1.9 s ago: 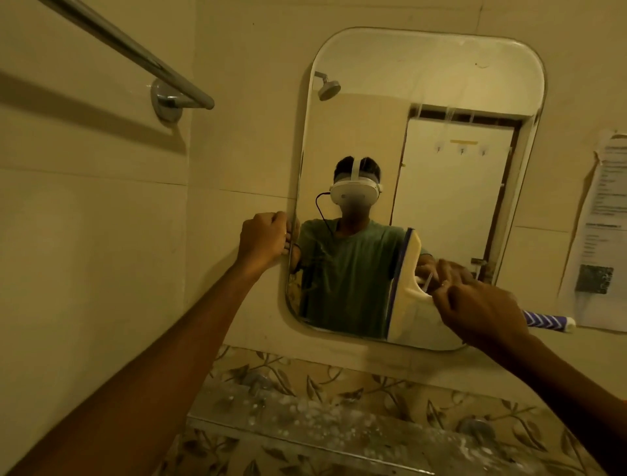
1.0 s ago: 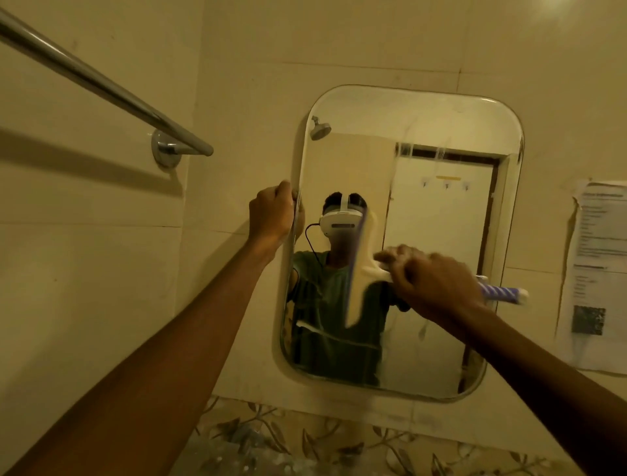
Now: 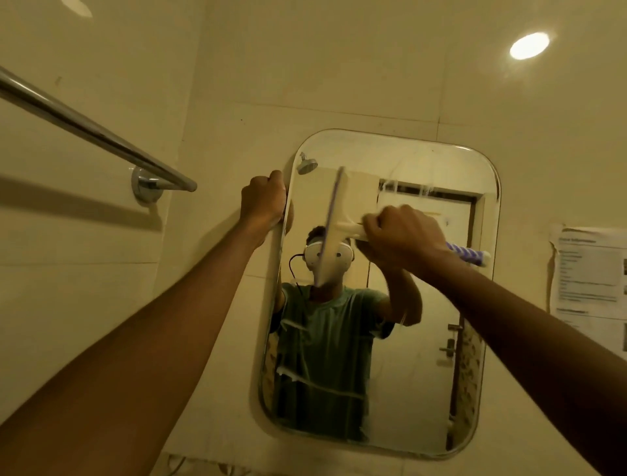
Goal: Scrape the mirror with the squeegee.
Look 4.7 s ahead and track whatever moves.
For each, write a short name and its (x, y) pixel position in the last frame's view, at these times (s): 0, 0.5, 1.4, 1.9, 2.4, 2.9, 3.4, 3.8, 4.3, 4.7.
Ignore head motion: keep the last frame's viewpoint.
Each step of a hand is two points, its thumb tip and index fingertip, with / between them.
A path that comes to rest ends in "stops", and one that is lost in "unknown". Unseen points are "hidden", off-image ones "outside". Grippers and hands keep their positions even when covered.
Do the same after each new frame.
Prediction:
white squeegee with blue patterned handle: (361, 232) (351, 189) (438, 167) (467, 167) (463, 253) (450, 273) (460, 248) (458, 288) (451, 271) (446, 272)
left hand: (276, 174)/(288, 195) (287, 137)/(302, 158) (286, 143)/(295, 169) (281, 144)/(289, 168) (284, 158)/(287, 181) (284, 178)/(285, 204) (281, 215)/(276, 233) (276, 225)/(278, 245) stops
right hand: (361, 221)/(376, 239) (354, 170)/(372, 197) (438, 169)/(439, 179) (464, 145)/(459, 169) (458, 245)/(449, 273) (445, 274)/(433, 291) (455, 239)/(442, 261) (452, 283)/(440, 305) (447, 271)/(433, 286) (444, 264)/(430, 284)

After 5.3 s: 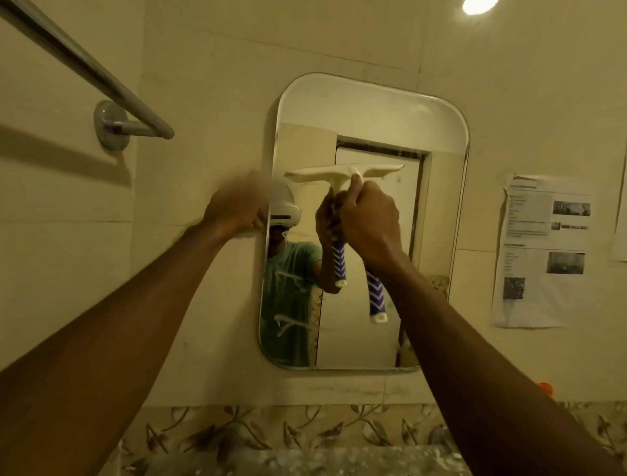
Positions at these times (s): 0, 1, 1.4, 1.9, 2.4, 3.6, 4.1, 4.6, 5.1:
white squeegee with blue patterned handle: (352, 186) (351, 283) (357, 296) (382, 305) (307, 325) (339, 337) (407, 338) (414, 229) (413, 295)
left hand: (251, 176)/(258, 198) (258, 187)/(264, 212) (257, 197)/(263, 223) (259, 197)/(265, 225) (261, 204)/(269, 232) (254, 220)/(266, 242) stops
right hand: (356, 172)/(346, 194) (349, 297)/(352, 267) (357, 301)/(358, 284) (385, 318)/(384, 290) (307, 340)/(311, 334) (343, 341)/(345, 336) (410, 343)/(410, 343) (411, 234)/(404, 236) (410, 299)/(405, 309)

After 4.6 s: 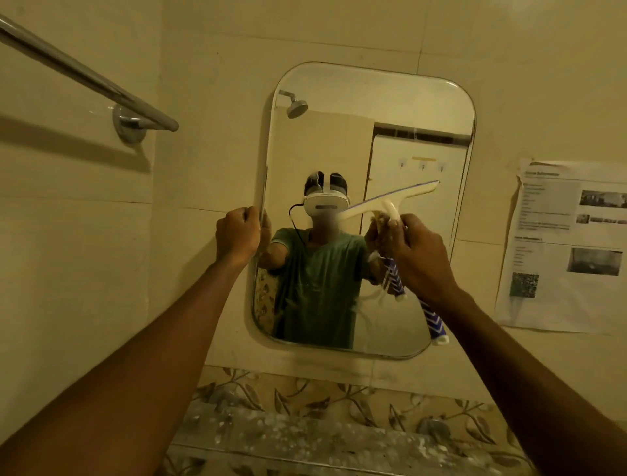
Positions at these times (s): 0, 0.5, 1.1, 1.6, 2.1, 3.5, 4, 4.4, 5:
white squeegee with blue patterned handle: (394, 216) (393, 282) (364, 264) (418, 170) (385, 266) (386, 324) (397, 333) (413, 309) (356, 317)
left hand: (250, 205)/(259, 226) (249, 205)/(258, 226) (251, 206)/(260, 228) (252, 204)/(259, 226) (252, 204)/(260, 226) (256, 210)/(258, 234) (254, 218)/(255, 243) (250, 224)/(253, 250) (248, 235)/(252, 259)
right hand: (389, 220)/(385, 223) (388, 285)/(386, 295) (351, 274)/(359, 275) (417, 161)/(410, 177) (381, 262)/(375, 276) (381, 326)/(372, 337) (396, 334)/(386, 343) (410, 310)/(398, 320) (350, 324)/(340, 334)

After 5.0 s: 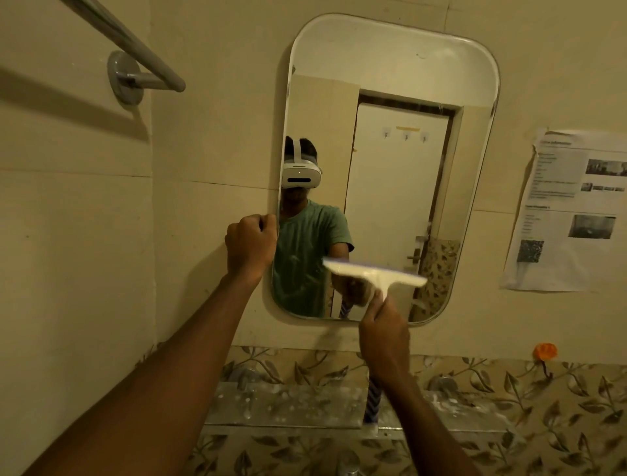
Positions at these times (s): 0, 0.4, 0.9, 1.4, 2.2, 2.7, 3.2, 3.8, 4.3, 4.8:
white squeegee with blue patterned handle: (381, 290) (386, 257) (359, 248) (341, 277) (305, 312) (371, 324) (389, 302) (358, 318) (347, 316) (410, 328)
left hand: (267, 210)/(272, 236) (265, 211)/(271, 236) (265, 211)/(271, 236) (264, 211)/(272, 236) (262, 240)/(273, 261) (260, 241)/(271, 257) (259, 243)/(271, 259) (260, 243)/(267, 252) (260, 250)/(267, 259) (262, 253)/(268, 261)
right hand: (376, 296)/(365, 307) (385, 259)/(373, 270) (356, 251)/(349, 259) (335, 286)/(338, 281) (303, 313)/(313, 304) (369, 329)/(374, 327) (387, 310)/(385, 320) (359, 324)/(367, 323) (349, 314)/(358, 327) (414, 325)/(430, 349)

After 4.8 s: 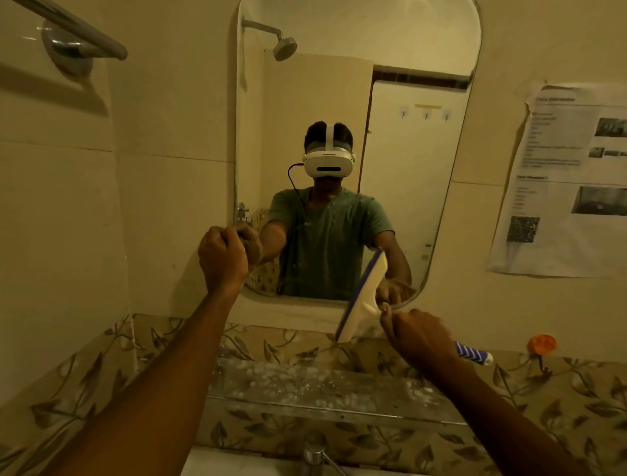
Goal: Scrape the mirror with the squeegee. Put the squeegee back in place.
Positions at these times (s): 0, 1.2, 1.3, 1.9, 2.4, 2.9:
white squeegee with blue patterned handle: (378, 310) (502, 459) outside outside outside outside
left hand: (223, 228)/(232, 237) (362, 436)/(350, 401) outside/(369, 437) outside outside outside
right hand: (382, 307)/(398, 333) (506, 452)/outside outside outside outside outside

